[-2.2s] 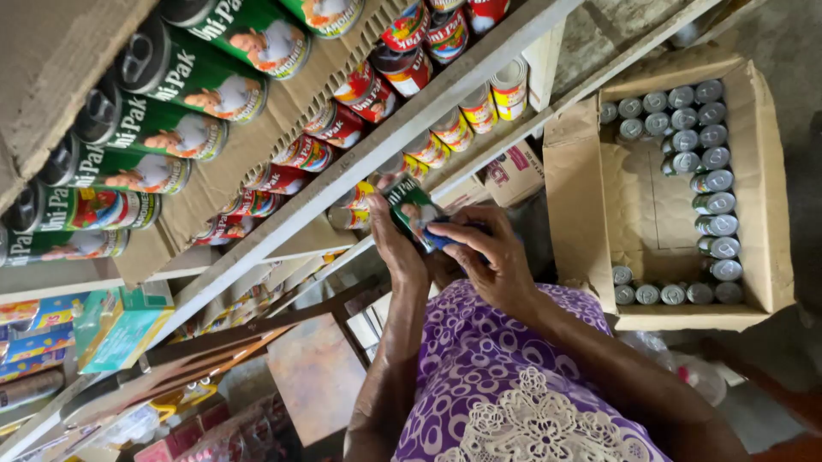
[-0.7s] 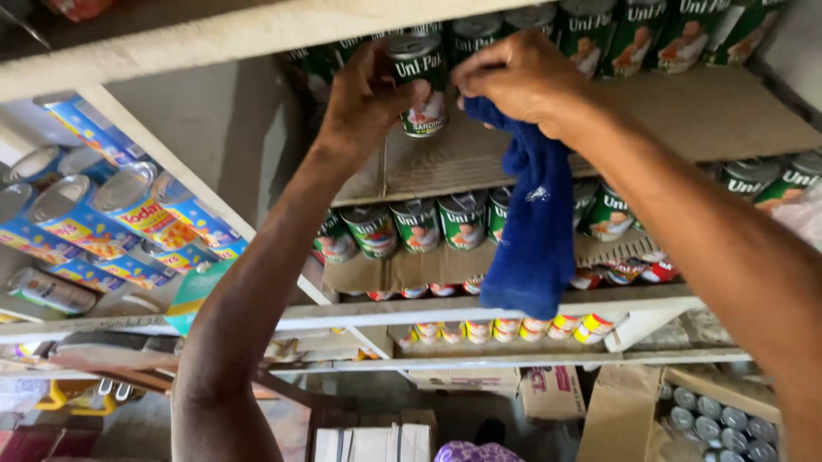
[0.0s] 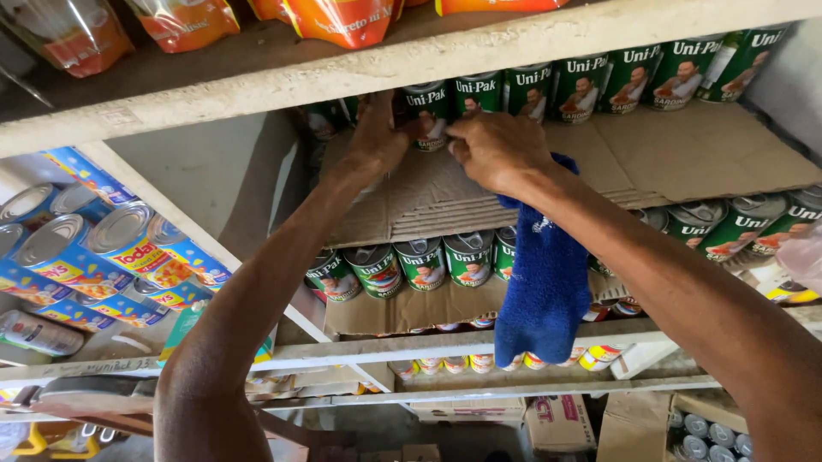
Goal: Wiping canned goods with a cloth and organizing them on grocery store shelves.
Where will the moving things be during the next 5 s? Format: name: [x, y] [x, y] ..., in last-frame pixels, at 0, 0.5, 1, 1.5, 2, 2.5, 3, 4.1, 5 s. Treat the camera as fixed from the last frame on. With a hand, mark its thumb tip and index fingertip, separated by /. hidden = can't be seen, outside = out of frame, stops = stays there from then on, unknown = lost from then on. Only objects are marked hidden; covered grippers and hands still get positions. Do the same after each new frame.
blue cloth: [545, 276] [538, 278] [692, 434] outside outside outside outside outside outside
left hand: [419, 121]/[405, 75] [427, 135]/[417, 102] unknown
right hand: [457, 147]/[457, 152] [466, 133]/[479, 134] [675, 413]/[645, 378] outside outside outside outside outside outside

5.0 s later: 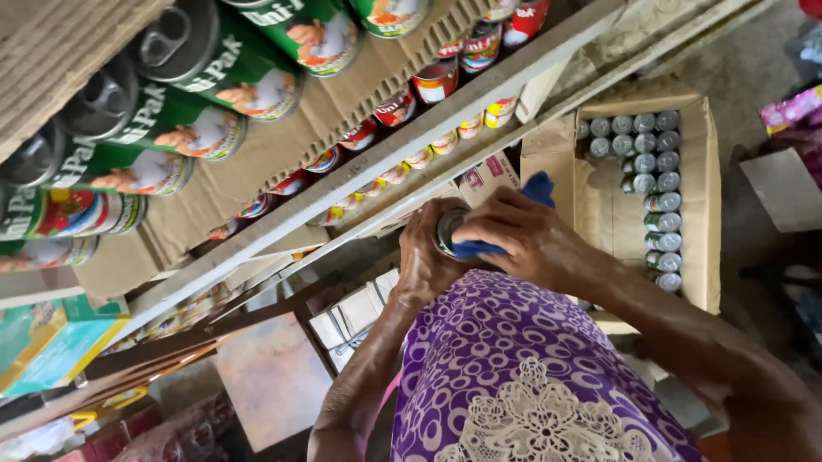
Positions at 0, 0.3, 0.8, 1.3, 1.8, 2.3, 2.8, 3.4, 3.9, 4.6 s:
blue cloth: [507, 218] [483, 221] [497, 227] [475, 221] [495, 254] [476, 240] [473, 253] [481, 228] [463, 233] [484, 204]
green Uni-Pak sardine can: [453, 232] [459, 244] [450, 234] [447, 235] [451, 245] [459, 250] [458, 252] [476, 240] [447, 210] [471, 227]
left hand: [489, 236]/[466, 205] [496, 243]/[469, 206] [481, 242]/[456, 212] [472, 244]/[448, 208] [403, 205]/[445, 194] [437, 198]/[445, 190] [442, 195]/[456, 195] [447, 186]/[465, 171] [420, 180]/[442, 165] [439, 194]/[456, 188]
right hand: [473, 247]/[463, 234] [460, 240]/[450, 224] [453, 253]/[448, 248] [452, 238]/[442, 229] [488, 236]/[495, 213] [453, 221]/[443, 197] [467, 230]/[452, 207] [474, 213]/[471, 197] [459, 237]/[450, 228] [467, 196]/[464, 181]

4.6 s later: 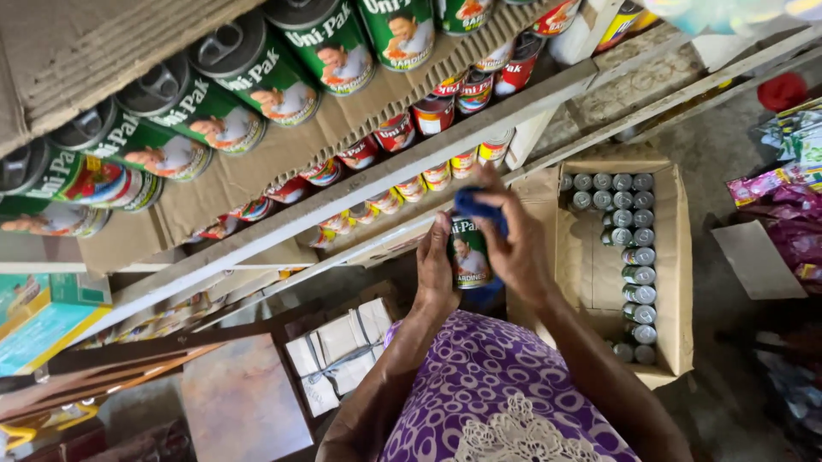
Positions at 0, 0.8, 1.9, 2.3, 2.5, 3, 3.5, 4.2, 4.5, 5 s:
blue cloth: [483, 228] [441, 269] [446, 261] [469, 243] [444, 257] [450, 251] [445, 267] [472, 249] [464, 250] [480, 250]
green Uni-Pak sardine can: [469, 250] [430, 230] [428, 231] [455, 253] [432, 227] [436, 233] [423, 228] [424, 229] [426, 221] [423, 222]
left hand: [440, 219]/[455, 216] [401, 203]/[425, 192] [395, 203]/[424, 210] [419, 212]/[445, 217] [404, 203]/[422, 204] [419, 209]/[428, 202] [388, 208]/[415, 189] [386, 210]/[422, 209] [385, 201]/[423, 201] [377, 197]/[421, 198]
right hand: [468, 220]/[466, 207] [444, 273]/[435, 262] [443, 267]/[438, 258] [452, 235]/[452, 220] [443, 259]/[437, 247] [445, 254]/[443, 242] [445, 272]/[442, 261] [461, 237]/[462, 225] [454, 250]/[440, 243] [455, 253]/[439, 252]

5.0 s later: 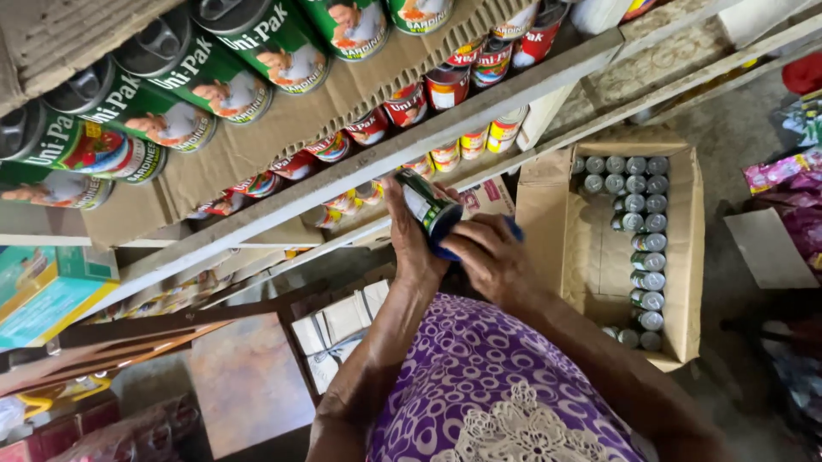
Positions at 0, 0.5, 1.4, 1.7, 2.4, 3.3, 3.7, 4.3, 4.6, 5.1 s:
blue cloth: [485, 236] [477, 236] [485, 231] [515, 249] [504, 246] [481, 245] [477, 273] [488, 244] [489, 270] [459, 260]
green Uni-Pak sardine can: [428, 205] [417, 208] [453, 221] [467, 246] [474, 250] [442, 217] [456, 232] [453, 221] [458, 214] [347, 204]
left hand: [381, 178]/[427, 181] [366, 195]/[419, 177] [467, 217]/[450, 183] [496, 254]/[468, 205] [491, 274]/[478, 217] [406, 207]/[433, 177] [396, 194]/[452, 190] [411, 194]/[434, 197] [461, 227]/[418, 178] [344, 216]/[348, 185]
right hand: [460, 239]/[443, 237] [465, 239]/[457, 224] [476, 213]/[467, 193] [497, 230]/[496, 207] [500, 228]/[480, 225] [442, 272]/[435, 244] [490, 210]/[475, 174] [483, 212]/[469, 172] [508, 216]/[488, 187] [467, 199]/[456, 206]

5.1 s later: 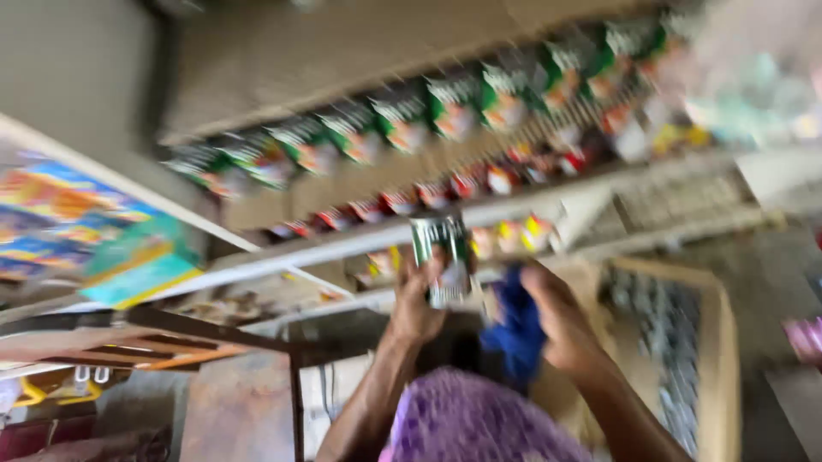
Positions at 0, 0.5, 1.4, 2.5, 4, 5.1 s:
blue cloth: [515, 325] [478, 235] [404, 127] [564, 415] outside [601, 421]
green Uni-Pak sardine can: [441, 258] [147, 58] outside hidden hidden hidden
green Uni-Pak sardine can: outside outside outside outside [571, 409] [564, 367]
left hand: [439, 265]/[442, 246] [188, 89]/[110, 23] [222, 1]/outside [555, 321]/[553, 306] [617, 400]/[600, 382] [601, 394]/[596, 357]
right hand: [530, 276]/[519, 281] [436, 96]/[416, 88] [266, 22]/[264, 17] [538, 363]/[540, 357] outside [602, 396]/[600, 368]

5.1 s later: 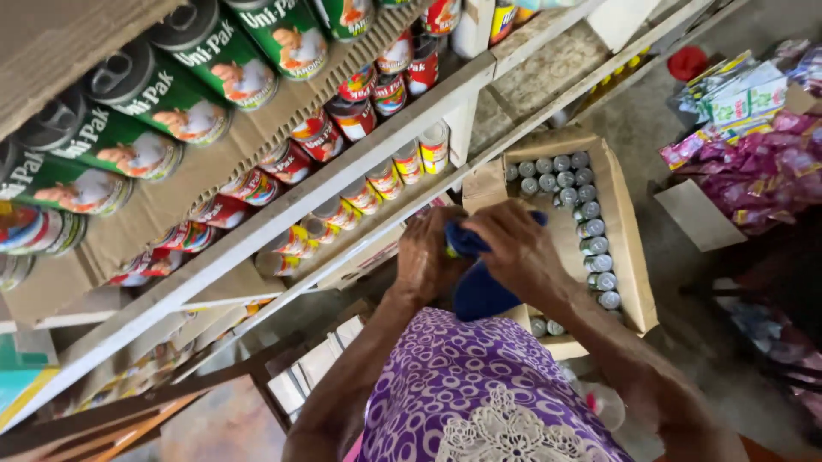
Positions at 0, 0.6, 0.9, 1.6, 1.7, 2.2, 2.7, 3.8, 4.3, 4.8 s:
blue cloth: [485, 272] [462, 233] [475, 267] [453, 263] [469, 274] [444, 249] [435, 273] [409, 268] [421, 227] [422, 258]
green Uni-Pak sardine can: [456, 239] [451, 242] [443, 250] [421, 249] [427, 257] [427, 258] [403, 238] [371, 240] [399, 258] [400, 256]
left hand: [478, 248]/[462, 217] [473, 254]/[452, 220] [466, 260]/[451, 227] [446, 260]/[426, 230] [450, 262]/[430, 232] [455, 266]/[432, 231] [365, 216]/[410, 207] [330, 221]/[372, 209] [354, 221]/[387, 214] [354, 224]/[384, 218]
right hand: [483, 250]/[468, 225] [467, 241]/[454, 218] [469, 252]/[447, 258] [454, 265]/[438, 252] [455, 255]/[439, 242] [440, 247]/[421, 246] [439, 269]/[414, 250] [400, 267]/[391, 228] [413, 225]/[415, 199] [397, 233]/[393, 193]

